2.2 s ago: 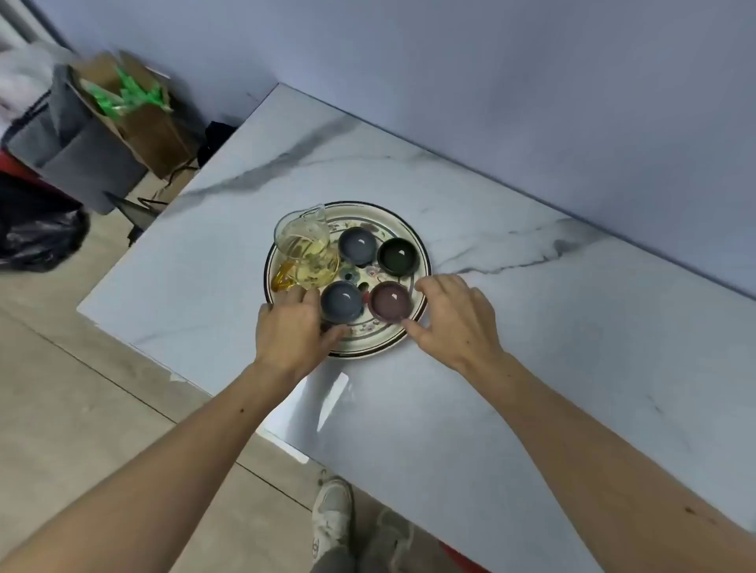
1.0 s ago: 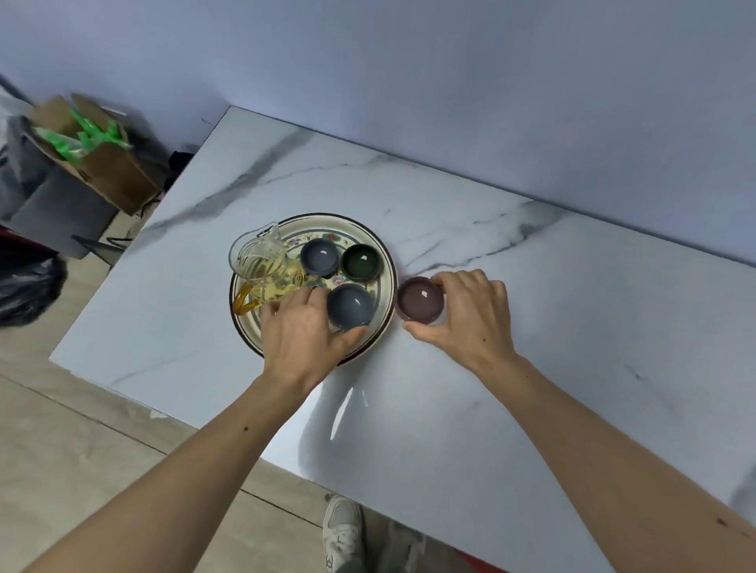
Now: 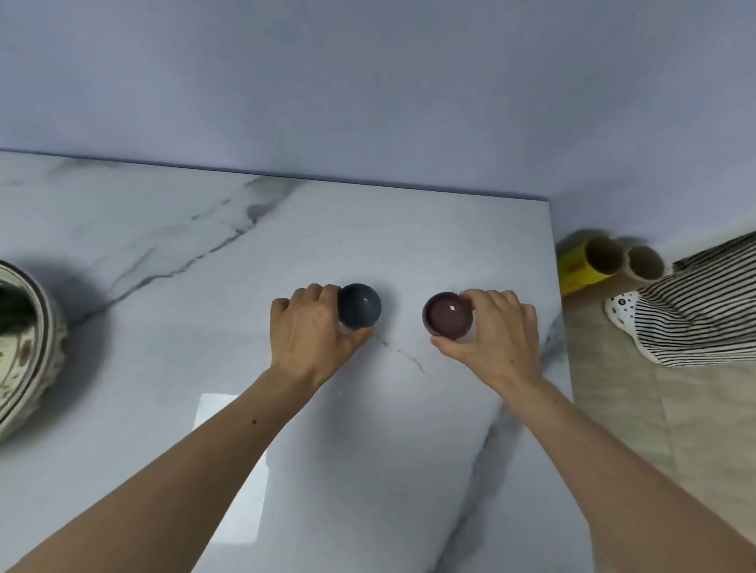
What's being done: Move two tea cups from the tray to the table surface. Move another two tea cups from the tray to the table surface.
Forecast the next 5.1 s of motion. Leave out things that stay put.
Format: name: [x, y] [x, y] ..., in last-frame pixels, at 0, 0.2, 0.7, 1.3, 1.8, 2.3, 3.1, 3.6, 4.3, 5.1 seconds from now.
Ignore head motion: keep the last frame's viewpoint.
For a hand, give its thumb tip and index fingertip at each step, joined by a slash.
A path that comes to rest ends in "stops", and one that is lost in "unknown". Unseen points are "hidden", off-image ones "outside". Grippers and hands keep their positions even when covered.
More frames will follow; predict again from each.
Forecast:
blue-gray tea cup: [358, 306] [376, 295] [389, 283] stops
reddish-brown tea cup: [448, 315] [463, 303] [471, 297] stops
blue-gray tea cup: outside outside outside outside outside outside outside outside outside [268, 319]
dark green tea cup: [12, 307] [12, 307] [12, 307] [12, 307] [12, 307] [12, 307] [7, 310] [18, 314] [17, 319] [363, 361]
left hand: [369, 321]/[338, 297] [384, 312]/[357, 286] [402, 307]/[368, 274] [230, 326]/[221, 301] outside outside outside outside outside [250, 351]/[275, 301]
right hand: [432, 338]/[458, 303] [448, 323]/[475, 295] [453, 319]/[488, 279] [351, 315]/[350, 299] [80, 329]/[79, 310] outside outside outside/[9, 294] outside/[12, 296] [333, 398]/[372, 344]

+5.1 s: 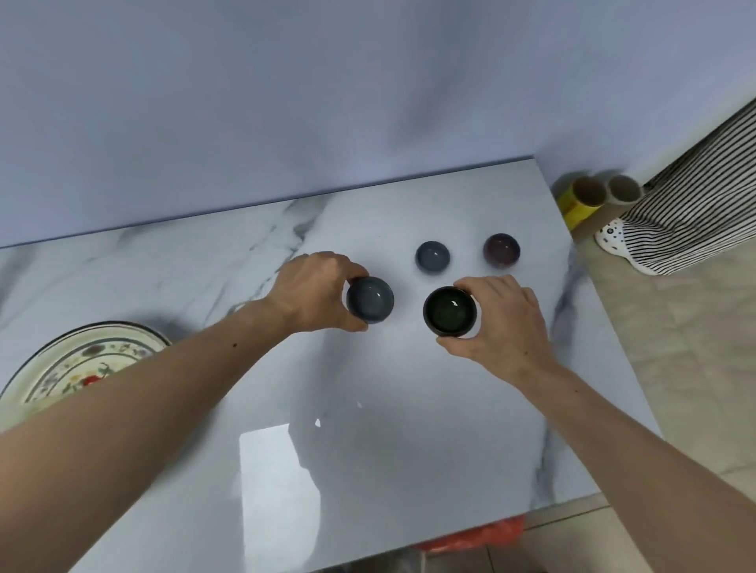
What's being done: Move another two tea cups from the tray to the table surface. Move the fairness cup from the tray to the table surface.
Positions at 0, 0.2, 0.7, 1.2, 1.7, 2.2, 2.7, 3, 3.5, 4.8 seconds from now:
blue-gray tea cup: [370, 299] [408, 287] [450, 315] [454, 317] stops
dark green tea cup: [450, 311] [485, 291] [510, 302] stops
glass fairness cup with amber handle: [38, 429] [38, 429] [38, 429] [38, 429] [38, 429] [38, 429] [38, 429] [38, 429] [56, 420] [182, 372]
left hand: [365, 326]/[367, 286] [408, 311]/[402, 277] [458, 335]/[440, 308] [467, 338]/[447, 308] [428, 326]/[414, 293] [234, 395]/[231, 368] [35, 424]/[40, 396] outside outside [85, 433]/[106, 382]
right hand: [440, 342]/[455, 294] [478, 318]/[490, 276] [510, 326]/[510, 288] [516, 328]/[516, 289] [497, 305]/[496, 266] [327, 334]/[312, 311] [154, 381]/[138, 359] [41, 430]/[33, 405] outside [122, 471]/[105, 504]

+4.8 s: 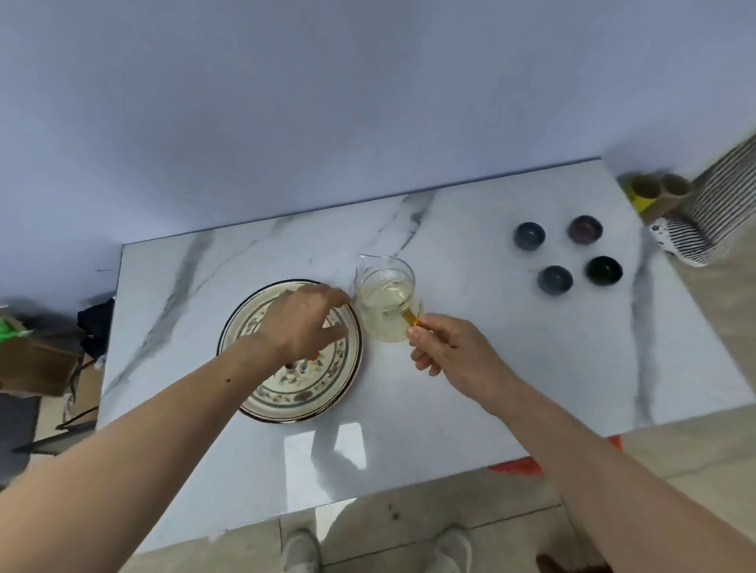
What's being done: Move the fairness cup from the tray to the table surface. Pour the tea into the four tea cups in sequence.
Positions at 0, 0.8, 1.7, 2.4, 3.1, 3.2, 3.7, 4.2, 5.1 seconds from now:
glass fairness cup with amber handle: [385, 299] [578, 226] [609, 214] [615, 200] [620, 200] [622, 199] [622, 195] [620, 186] [621, 182]
left hand: [346, 327]/[347, 299] [557, 239]/[549, 224] [593, 235]/[574, 212] [597, 246]/[574, 216] stops
right hand: [409, 330]/[410, 344] [653, 226]/[651, 233] [678, 198]/[675, 214] [666, 184]/[670, 198] [658, 188]/[667, 197] [656, 190]/[666, 197] [649, 192]/[652, 192] [645, 186]/[649, 181] [643, 183]/[651, 175]

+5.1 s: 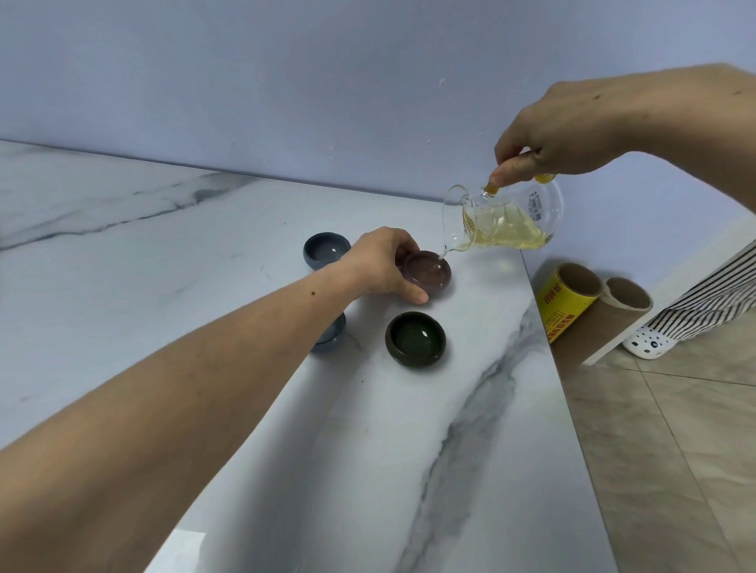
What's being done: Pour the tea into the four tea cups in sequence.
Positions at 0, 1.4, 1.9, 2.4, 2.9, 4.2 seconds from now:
glass fairness cup with amber handle: [502, 217] [430, 197] [376, 206] [371, 197] [360, 188] [368, 202]
left hand: [428, 300]/[417, 256] [328, 261]/[310, 211] [332, 279]/[316, 243] stops
right hand: [487, 177]/[514, 178] [442, 138]/[466, 168] [364, 160]/[393, 174] [351, 171]/[388, 165] [339, 166]/[376, 155] [357, 167]/[396, 169]

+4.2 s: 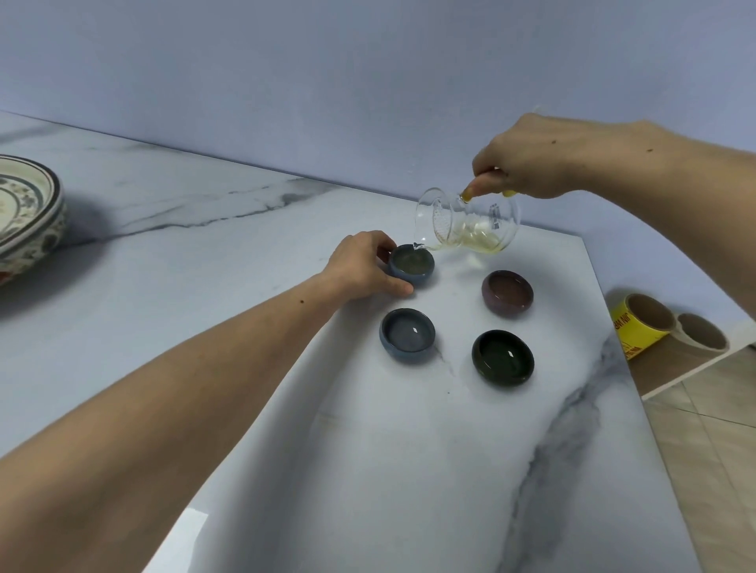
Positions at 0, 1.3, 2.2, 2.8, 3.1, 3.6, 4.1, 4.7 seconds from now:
glass fairness cup with amber handle: [468, 221] [467, 297] [468, 277] [456, 270] [454, 277] [492, 293] [606, 301] [608, 320]
left hand: [414, 290]/[397, 254] [423, 365]/[394, 313] [418, 367]/[395, 315] [418, 367]/[395, 314] [417, 366]/[395, 313] [416, 369]/[385, 304] [485, 378]/[447, 302] [522, 394]/[480, 336]
right hand: [464, 188]/[498, 192] [450, 273]/[492, 263] [457, 264]/[494, 238] [454, 262]/[484, 234] [453, 268]/[488, 240] [487, 267]/[540, 259] [624, 258]/[652, 263] [606, 298]/[639, 283]

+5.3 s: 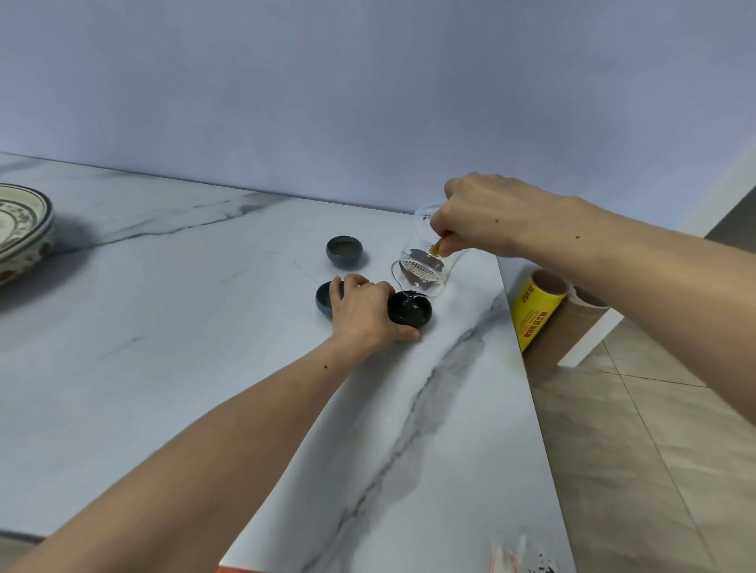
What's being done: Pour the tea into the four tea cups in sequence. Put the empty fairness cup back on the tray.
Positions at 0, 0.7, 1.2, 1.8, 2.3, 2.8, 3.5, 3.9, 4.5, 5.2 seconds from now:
glass fairness cup with amber handle: [429, 253] [428, 246] [426, 244] [430, 251] [455, 272] [466, 271] [325, 131] outside outside outside
left hand: [422, 332]/[391, 300] [421, 330]/[392, 298] [421, 332]/[394, 298] [420, 331]/[393, 296] [421, 333]/[391, 296] [411, 314]/[383, 280] [298, 176]/[279, 158] [26, 15]/[23, 14] outside outside
right hand: [438, 245]/[454, 233] [442, 249]/[456, 229] [439, 252]/[452, 230] [441, 257]/[458, 237] [457, 260]/[492, 255] [476, 240]/[498, 259] [358, 103]/[369, 135] outside outside outside

